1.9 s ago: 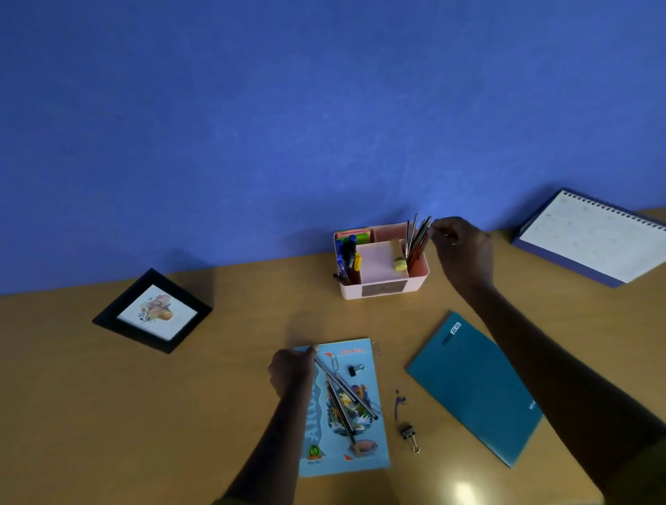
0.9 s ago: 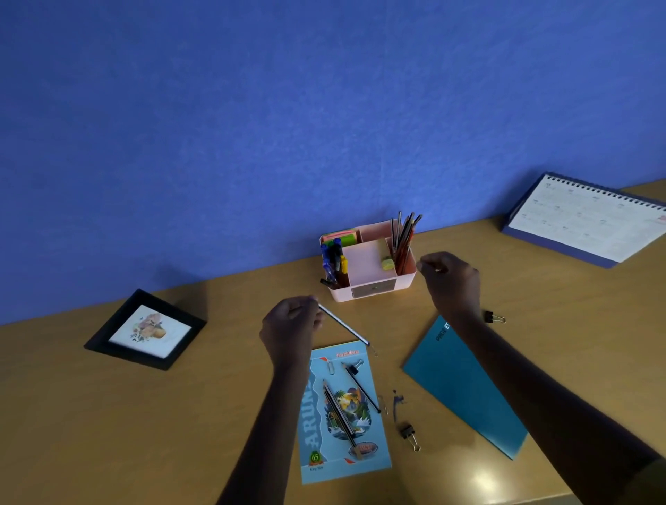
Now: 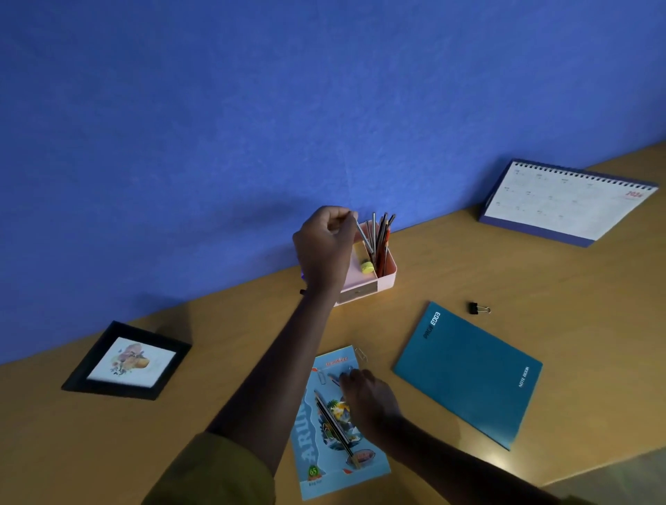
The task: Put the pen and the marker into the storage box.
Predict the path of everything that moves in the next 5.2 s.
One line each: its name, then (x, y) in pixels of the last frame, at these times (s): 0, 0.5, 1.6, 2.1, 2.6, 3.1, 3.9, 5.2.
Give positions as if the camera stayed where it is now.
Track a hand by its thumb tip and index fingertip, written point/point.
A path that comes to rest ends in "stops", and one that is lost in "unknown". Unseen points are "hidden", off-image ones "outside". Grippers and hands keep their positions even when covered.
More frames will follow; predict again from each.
dark striped pencil: (336, 381) (340, 397) (403, 314) (379, 246) (375, 250) hidden hidden hidden
dark striped pencil: (334, 422) (334, 422) (334, 422) (334, 422) (334, 422) (334, 422) (343, 417) (372, 242)
left hand: (348, 215)/(347, 215) (373, 222)/(370, 226) (370, 226)/(367, 225) (336, 269)/(336, 268) (314, 359)/(313, 363) (316, 385)/(309, 400) (318, 393)/(313, 407) (361, 218)/(361, 229)
right hand: (352, 406)/(347, 391) (354, 399)/(354, 400) (405, 290)/(401, 281) (383, 230)/(381, 223) (375, 237)/(376, 240) (374, 244)/(378, 246) (369, 326)/(367, 326) (331, 439)/(314, 406)

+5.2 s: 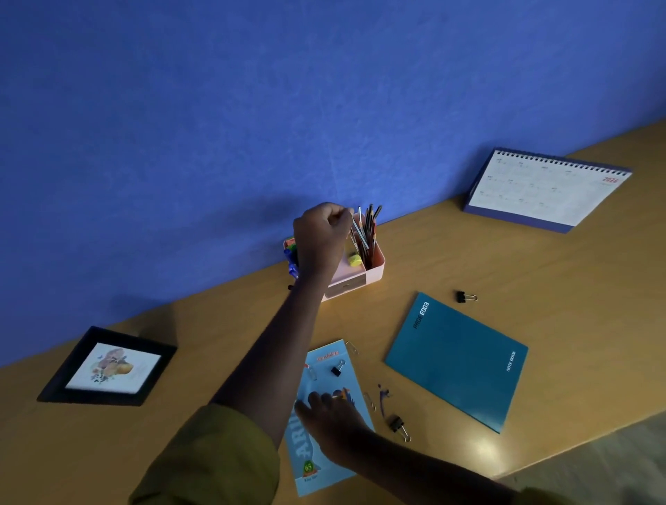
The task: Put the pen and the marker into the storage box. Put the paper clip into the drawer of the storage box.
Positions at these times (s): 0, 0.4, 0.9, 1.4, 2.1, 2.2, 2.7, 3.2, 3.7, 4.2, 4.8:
dark striped pencil: (360, 233) (363, 237) (363, 247) (364, 249) hidden hidden hidden hidden hidden hidden hidden
black pencil: hidden hidden hidden (363, 296) (372, 227) (369, 228) (363, 241) (360, 245) hidden hidden hidden
left hand: (349, 209)/(348, 221) (357, 217)/(352, 230) (359, 227)/(355, 228) (360, 231)/(355, 234) (356, 231)/(354, 238) (354, 230)/(354, 235) (324, 288)/(326, 292) (306, 393)/(307, 400) (319, 403)/(322, 410) (341, 356)/(329, 336) (325, 336)/(319, 292)
right hand: (326, 433)/(307, 402) (329, 418)/(318, 397) (332, 388)/(322, 367) (364, 301)/(359, 283) (375, 208)/(372, 194) (372, 207)/(370, 196) (366, 225)/(363, 220) (365, 232)/(358, 228) (381, 309)/(378, 301) (372, 363)/(369, 322) (360, 336)/(344, 295)

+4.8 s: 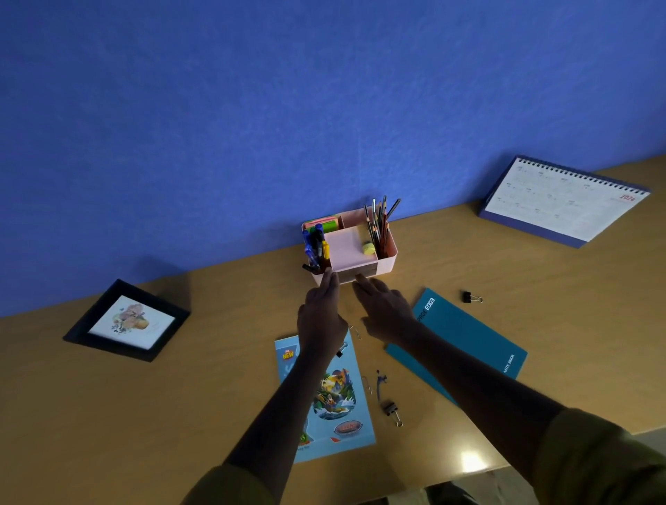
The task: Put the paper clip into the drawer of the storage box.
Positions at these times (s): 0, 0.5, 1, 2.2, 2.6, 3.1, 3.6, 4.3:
translucent storage box drawer: (357, 273) (357, 282) (359, 289) (354, 290) stops
small black binder clip: (340, 351) (340, 351) (340, 351) (340, 351) (340, 351) (338, 350) (339, 349) (354, 293)
left hand: (333, 315)/(332, 273) (320, 316)/(332, 271) (326, 305)/(334, 274) (351, 390)/(359, 380) (337, 373)/(340, 369) (336, 354)/(331, 344) (338, 349)/(334, 336) (354, 295)/(350, 287)
right hand: (365, 321)/(355, 281) (368, 333)/(358, 293) (368, 335)/(363, 304) (465, 292)/(459, 287) (361, 293)/(353, 287) (358, 292)/(341, 289) (359, 293)/(344, 286) (382, 417)/(385, 399)

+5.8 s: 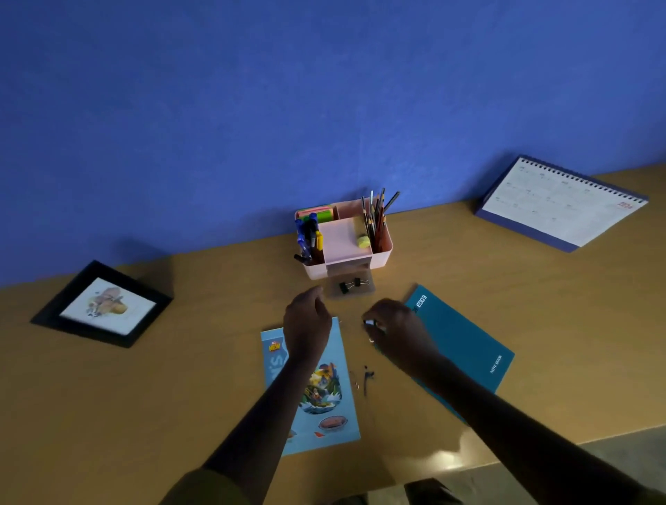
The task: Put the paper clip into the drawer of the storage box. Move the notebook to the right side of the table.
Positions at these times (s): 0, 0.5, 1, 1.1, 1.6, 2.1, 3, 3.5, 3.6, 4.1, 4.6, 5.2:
translucent storage box drawer: (352, 282) (352, 282) (352, 282) (352, 282) (352, 282) (351, 276) (349, 267) stops
large black binder clip: (370, 327) (342, 287) (342, 288) (343, 289) (354, 282) (354, 282) hidden hidden hidden hidden hidden hidden
teal notebook: (450, 347) (450, 347) (450, 347) (450, 347) (450, 347) (450, 347) (450, 347) (450, 347) (447, 352) (450, 359) (461, 356) (563, 340)
left hand: (314, 301)/(320, 293) (323, 309)/(322, 295) (326, 316)/(327, 294) (327, 317)/(327, 295) (317, 299)/(332, 304) (315, 285)/(335, 291) (333, 284)/(341, 284) (380, 338)/(378, 327) (385, 339)/(382, 328) (396, 337)/(402, 337) (396, 330)/(401, 324) (504, 296)/(499, 282)
right hand: (366, 324)/(364, 321) (356, 284)/(342, 278) (352, 283)/(339, 274) (353, 284)/(337, 275) (383, 294)/(381, 290) (365, 295)/(362, 286) (368, 286)/(370, 270) (478, 389)/(486, 372) (477, 401)/(485, 383) (490, 395)/(497, 379) (519, 376)/(515, 371) (617, 387)/(623, 384)

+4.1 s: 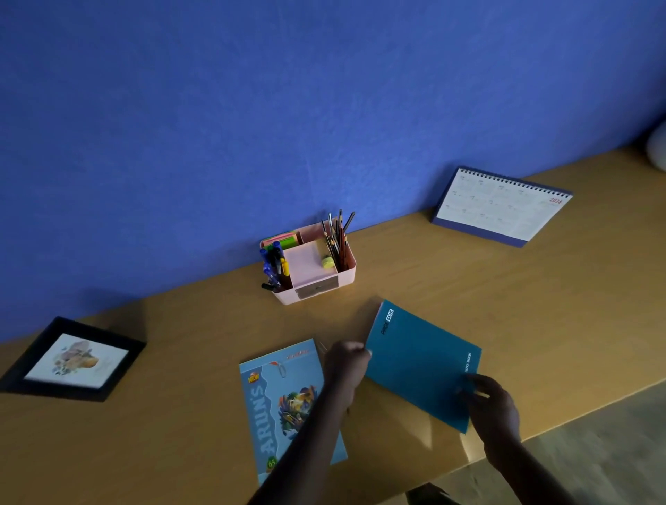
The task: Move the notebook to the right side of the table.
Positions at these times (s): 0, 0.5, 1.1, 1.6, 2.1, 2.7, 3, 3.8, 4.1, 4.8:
teal notebook: (424, 363) (435, 360) (534, 329) (568, 317) (559, 312) (554, 310) stops
left hand: (368, 350)/(374, 350) (366, 343)/(370, 337) (461, 297)/(457, 284) (500, 285)/(498, 271) (495, 279)/(497, 269) (507, 283)/(493, 268) (496, 298)/(485, 290) (302, 386)/(298, 378) (269, 414)/(257, 408) (259, 418)/(258, 425)
right hand: (464, 393)/(469, 376) (484, 371)/(480, 367) (571, 368)/(577, 364) (603, 360)/(612, 353) (596, 352)/(612, 352) (598, 348)/(616, 355) (548, 348)/(563, 343) (354, 403)/(349, 386) (327, 462)/(314, 437) (340, 459)/(309, 442)

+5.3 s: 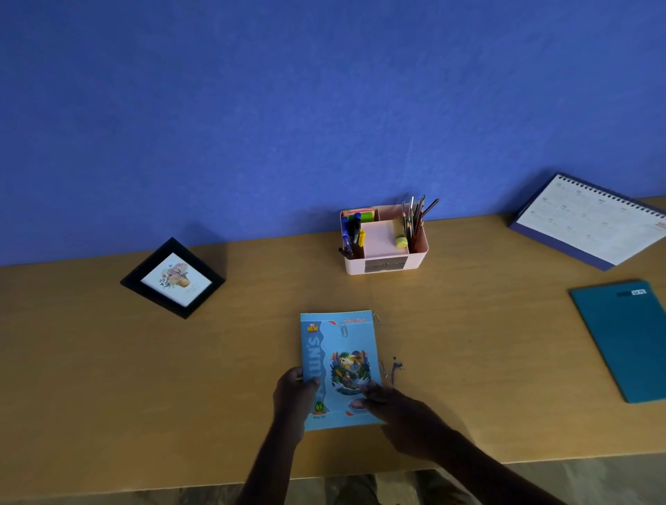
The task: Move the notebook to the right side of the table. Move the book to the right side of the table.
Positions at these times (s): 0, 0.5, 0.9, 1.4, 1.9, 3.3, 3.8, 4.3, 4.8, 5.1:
light blue illustrated book: (341, 369) (341, 362) (341, 360) (384, 348) (516, 342) (647, 341) stops
metal paper clip: (344, 332) (378, 322) (378, 322) (378, 322) (378, 322) (378, 322) (378, 322) (378, 322) hidden hidden
left hand: (319, 380)/(317, 376) (318, 372)/(316, 364) (309, 374)/(307, 362) (348, 359)/(348, 348) (465, 362)/(469, 354) (626, 359)/(615, 351) (632, 359)/(615, 350) (537, 345)/(532, 341) (424, 313)/(412, 302) (392, 296)/(373, 275)
right hand: (384, 417)/(356, 396) (375, 419)/(359, 383) (366, 389)/(367, 377) (415, 375)/(407, 361) (549, 372)/(547, 354) outside outside (591, 336)/(593, 322) (449, 308)/(445, 291) (402, 301)/(398, 277)

